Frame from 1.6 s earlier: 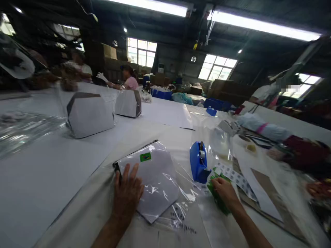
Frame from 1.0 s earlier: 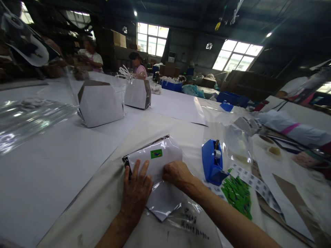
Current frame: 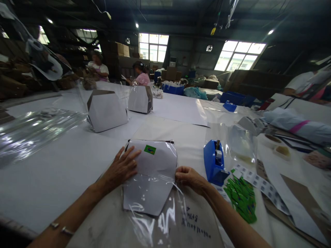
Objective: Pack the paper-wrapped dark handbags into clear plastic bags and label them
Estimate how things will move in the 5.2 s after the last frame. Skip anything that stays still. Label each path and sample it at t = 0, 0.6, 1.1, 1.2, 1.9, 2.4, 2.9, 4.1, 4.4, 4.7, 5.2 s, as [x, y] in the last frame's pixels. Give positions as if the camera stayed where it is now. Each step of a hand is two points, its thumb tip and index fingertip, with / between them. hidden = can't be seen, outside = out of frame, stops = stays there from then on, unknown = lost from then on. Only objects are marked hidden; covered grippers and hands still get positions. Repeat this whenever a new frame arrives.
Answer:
left hand: [136, 167]/[135, 167] [141, 187]/[145, 185] [142, 188]/[145, 185] [142, 188]/[145, 185] [142, 188]/[145, 185] [147, 201]/[151, 195] [147, 206]/[152, 197] [137, 205]/[135, 216] [133, 204]/[136, 206] [133, 211]/[138, 191] [143, 205]/[145, 177]
right hand: [176, 175]/[177, 175] [167, 199]/[174, 206] [173, 195]/[172, 195] [172, 193]/[171, 196] [177, 196]/[180, 204] [179, 213]/[171, 209] [175, 227]/[169, 225] [163, 188]/[161, 185] [160, 188]/[161, 182] [159, 193]/[157, 189] [150, 187]/[145, 184]

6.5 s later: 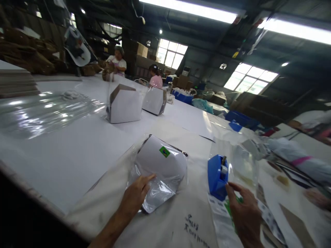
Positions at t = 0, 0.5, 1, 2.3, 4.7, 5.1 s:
piece of clear tape: hidden [223, 176] [226, 195] hidden hidden hidden
piece of clear tape: hidden hidden hidden hidden [226, 193] [191, 192]
left hand: [146, 185]/[154, 176] [146, 182]/[151, 174] [147, 182]/[150, 173] [146, 185]/[151, 184] [139, 192]/[141, 191] [139, 193]/[140, 192]
right hand: [224, 185]/[226, 182] [225, 176]/[225, 178] [227, 193]/[229, 197] [153, 169]/[148, 165] [226, 191]/[231, 196] [192, 194]/[194, 202]

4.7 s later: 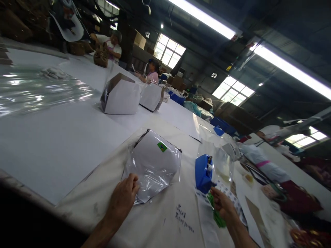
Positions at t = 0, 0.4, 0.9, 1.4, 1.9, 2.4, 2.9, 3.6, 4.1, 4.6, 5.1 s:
paper-wrapped dark handbag in clear plastic bag: [154, 165] [156, 166] [157, 164] [155, 163] [154, 163] [153, 165] [153, 168] [156, 163] [161, 164] [159, 171] [158, 171]
piece of clear tape: [211, 187] [184, 186] [139, 180] hidden hidden hidden hidden hidden hidden hidden hidden
left hand: [135, 185]/[136, 184] [134, 186]/[136, 185] [134, 186]/[138, 185] [135, 185]/[141, 182] [136, 186]/[140, 182] [135, 185]/[139, 180] [138, 153]/[132, 146] [148, 181]/[151, 167] [164, 184]/[173, 176] [157, 196]/[160, 199] [155, 187]/[160, 180]
right hand: [211, 186]/[214, 190] [186, 187]/[185, 195] [143, 180]/[142, 185] [144, 185]/[144, 181] [141, 181]/[148, 174] [148, 183]/[152, 178] [189, 150]/[182, 151] [154, 213]/[164, 176] [167, 198]/[170, 192] [164, 196]/[161, 197] [212, 179]/[211, 177]

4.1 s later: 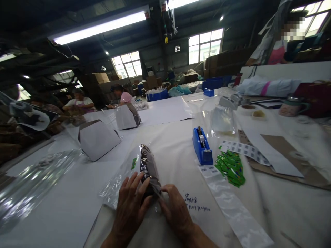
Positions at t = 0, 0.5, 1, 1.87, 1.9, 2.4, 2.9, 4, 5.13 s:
paper-wrapped dark handbag in clear plastic bag: [138, 176] [141, 184] [140, 183] [139, 183] [138, 183] [136, 183] [136, 184] [139, 183] [139, 189]
piece of clear tape: hidden hidden hidden hidden hidden [208, 146] [209, 163] [168, 153] hidden
left hand: [148, 192]/[150, 180] [147, 206]/[148, 208] [145, 199]/[144, 190] [145, 197]/[145, 190] [145, 197]/[145, 190] [146, 198]/[146, 191] [146, 197]/[147, 190] [146, 199]/[145, 185] [150, 157]/[150, 148]
right hand: [163, 200]/[161, 194] [158, 200]/[156, 203] [196, 154]/[195, 151] [208, 144]/[208, 148] [207, 143]/[209, 148] [208, 143]/[209, 146] [202, 164]/[206, 170] [169, 152]/[169, 152] [156, 169]/[151, 163]

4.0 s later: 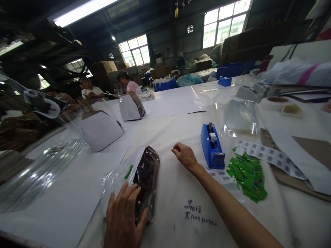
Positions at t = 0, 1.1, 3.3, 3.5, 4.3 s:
paper-wrapped dark handbag in clear plastic bag: [134, 185] [136, 189] [135, 190] [136, 191] [133, 194]
left hand: [142, 203]/[141, 188] [150, 154]/[151, 144] [150, 153]/[154, 156] [150, 154]/[154, 157] [151, 187]/[151, 185]
right hand: [172, 150]/[172, 150] [156, 168]/[150, 161] [159, 155]/[160, 159] [154, 161]/[155, 165] outside/[156, 228]

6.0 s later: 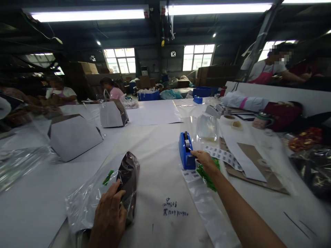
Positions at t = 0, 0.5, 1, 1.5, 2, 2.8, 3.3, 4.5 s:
paper-wrapped dark handbag in clear plastic bag: [112, 193] [111, 193] [113, 193] [113, 194] [116, 195] [119, 197] [117, 193] [117, 193]
piece of clear tape: hidden [195, 168] [127, 199] [135, 185] hidden hidden hidden hidden
left hand: [121, 203]/[125, 193] [120, 204]/[125, 193] [120, 206]/[126, 192] [118, 206]/[126, 190] [106, 186]/[107, 180] unknown
right hand: [191, 152]/[190, 155] [195, 166]/[197, 170] [129, 202]/[129, 202] [136, 186]/[142, 181] [135, 170]/[132, 188] [122, 189]/[121, 181] [224, 200]/[228, 207] [204, 201]/[203, 193]

